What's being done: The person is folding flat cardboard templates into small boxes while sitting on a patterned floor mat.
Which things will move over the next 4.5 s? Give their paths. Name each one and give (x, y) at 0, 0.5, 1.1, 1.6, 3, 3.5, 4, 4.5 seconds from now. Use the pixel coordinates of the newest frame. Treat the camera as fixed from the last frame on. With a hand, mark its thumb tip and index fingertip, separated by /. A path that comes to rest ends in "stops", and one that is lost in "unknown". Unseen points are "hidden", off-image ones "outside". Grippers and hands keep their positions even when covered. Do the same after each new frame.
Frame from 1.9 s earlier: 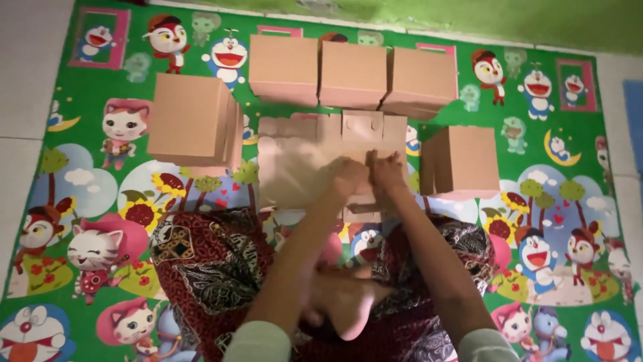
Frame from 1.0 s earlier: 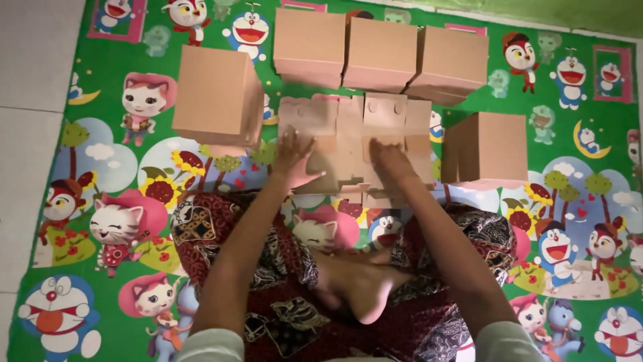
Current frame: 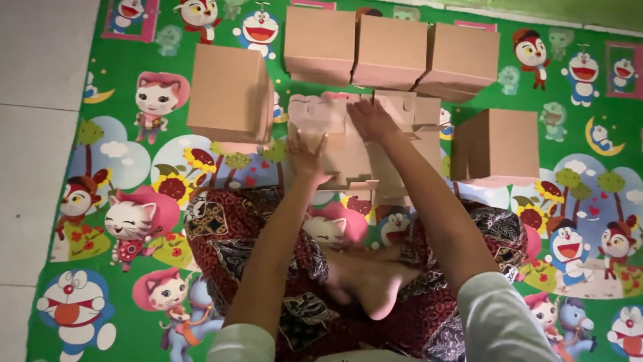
brown cardboard box template: (360, 148) (355, 134) (357, 132) (359, 136) (382, 159) (366, 196) (373, 194) (413, 89)
left hand: (336, 176)/(325, 133) (327, 159)/(324, 119) (324, 162)/(323, 118) (319, 162)/(320, 121) (397, 192)/(391, 187) (385, 224)/(374, 219) (399, 226)/(388, 213) (441, 166)/(474, 156)
right hand: (357, 122)/(349, 105) (352, 111)/(349, 98) (349, 137)/(350, 121) (345, 129)/(347, 132) (414, 202)/(420, 196) (409, 229)/(411, 223) (404, 233)/(409, 231) (520, 210)/(527, 199)

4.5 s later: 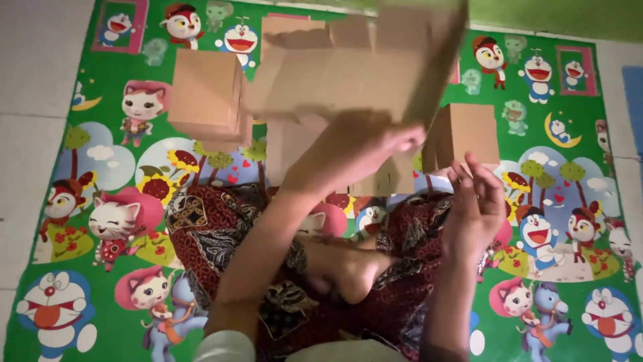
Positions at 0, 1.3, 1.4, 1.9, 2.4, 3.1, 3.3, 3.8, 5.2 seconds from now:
brown cardboard box template: (357, 75) (325, 128) (322, 132) (323, 140) (320, 141) (323, 144) (319, 147) (318, 148) (323, 158)
left hand: (389, 142)/(413, 130) (338, 182)/(334, 180) (344, 187)/(341, 181) (356, 192)/(349, 181) (345, 189)/(348, 185) (346, 141)/(342, 143) (356, 127)/(343, 130) (353, 152)/(345, 151) (341, 170)/(340, 163)
right hand: (461, 179)/(465, 167) (349, 190)/(346, 188) (349, 189)/(346, 188) (355, 191)/(353, 189) (350, 194)/(352, 192) (340, 206)/(340, 198) (337, 188)/(349, 189) (349, 187)/(350, 183) (341, 175)/(344, 172)

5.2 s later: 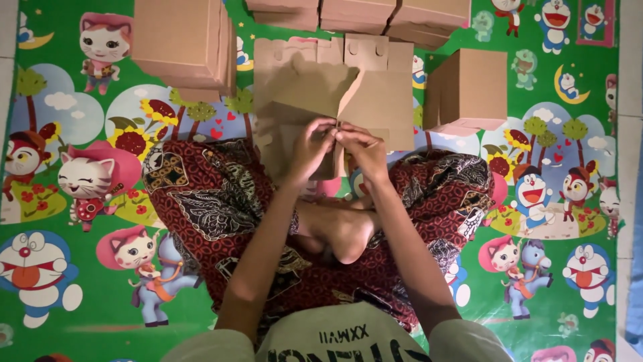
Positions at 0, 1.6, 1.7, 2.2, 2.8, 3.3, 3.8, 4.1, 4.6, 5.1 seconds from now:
brown cardboard box template: (316, 116) (381, 88) (376, 97) (326, 127) (282, 123) (285, 103) (284, 104) (292, 105) (290, 112) (291, 111)
left hand: (336, 131)/(335, 122) (338, 130)/(356, 134) (331, 126)/(342, 134) (308, 88)/(316, 88) (311, 167)/(299, 157) (322, 152)/(311, 123) (315, 123)/(318, 122) (323, 131)/(325, 122) (323, 128)/(323, 114) (341, 133)/(337, 126)
right hand: (336, 137)/(340, 133) (457, 142)/(442, 128) (475, 154)/(438, 102) (368, 118)/(366, 123) (344, 141)/(347, 146) (326, 122)/(329, 123) (336, 123)/(337, 124) (327, 133)/(326, 130) (332, 131)/(333, 128) (333, 136)/(336, 130)

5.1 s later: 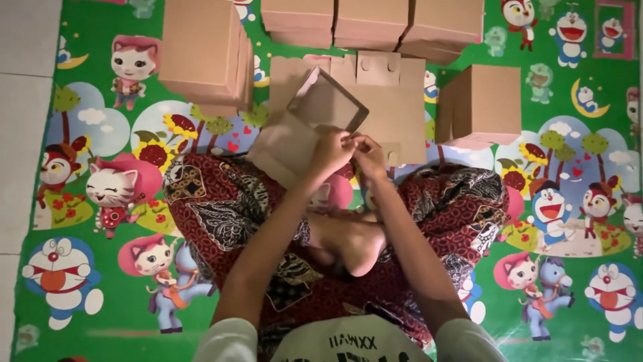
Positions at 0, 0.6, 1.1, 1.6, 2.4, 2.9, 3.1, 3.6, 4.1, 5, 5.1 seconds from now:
brown cardboard box template: (306, 123) (306, 111) (318, 111) (309, 107) (342, 125) (346, 128) (339, 125) (342, 112) (336, 109) (331, 137) (330, 148)
left hand: (354, 143)/(350, 137) (345, 125)/(344, 132) (315, 165)/(301, 135) (295, 162)/(286, 150) (338, 155)/(334, 162) (323, 148)/(318, 152) (324, 152)/(312, 146) (315, 159)/(302, 132) (335, 151)/(327, 131) (363, 159)/(354, 143) (362, 164)/(353, 151)
right hand: (346, 146)/(349, 141) (371, 167)/(378, 153) (375, 158)/(379, 136) (356, 135)/(358, 124) (383, 134)/(390, 113) (376, 137)/(378, 137) (359, 172)/(366, 151) (362, 154)/(373, 132) (377, 86)/(374, 72) (382, 156)/(383, 152) (386, 158)/(385, 153)

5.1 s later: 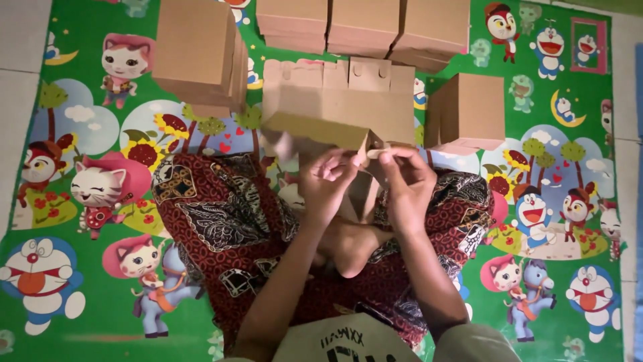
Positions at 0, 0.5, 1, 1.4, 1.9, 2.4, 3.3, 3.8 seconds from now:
brown cardboard box template: (327, 146) (323, 160) (325, 147) (328, 136) (373, 141) (344, 124) (354, 125) (350, 128)
left hand: (357, 163)/(349, 150) (368, 174)/(356, 166) (378, 167)/(371, 155) (385, 144)/(383, 132) (315, 132)/(294, 103) (322, 179)/(319, 173) (341, 191)/(339, 185) (347, 186)/(345, 172)
right hand: (381, 157)/(380, 152) (370, 175)/(369, 170) (369, 171)/(374, 169) (379, 154)/(386, 150) (394, 103)/(402, 98) (351, 135)/(354, 121) (355, 187)/(355, 181) (350, 190)/(351, 183)

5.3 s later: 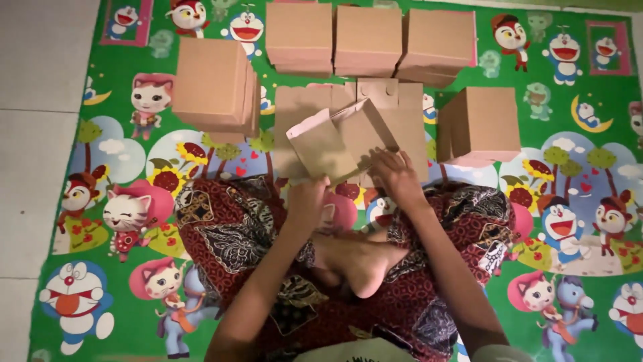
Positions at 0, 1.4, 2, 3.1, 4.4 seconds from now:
left hand: (329, 202)/(325, 181) (328, 172)/(305, 151) (315, 170)/(312, 167) (320, 171)/(301, 170) (320, 123)/(317, 98)
right hand: (373, 178)/(371, 163) (345, 167)/(348, 143) (363, 165)/(371, 159) (362, 164)/(379, 153) (382, 110)/(381, 104)

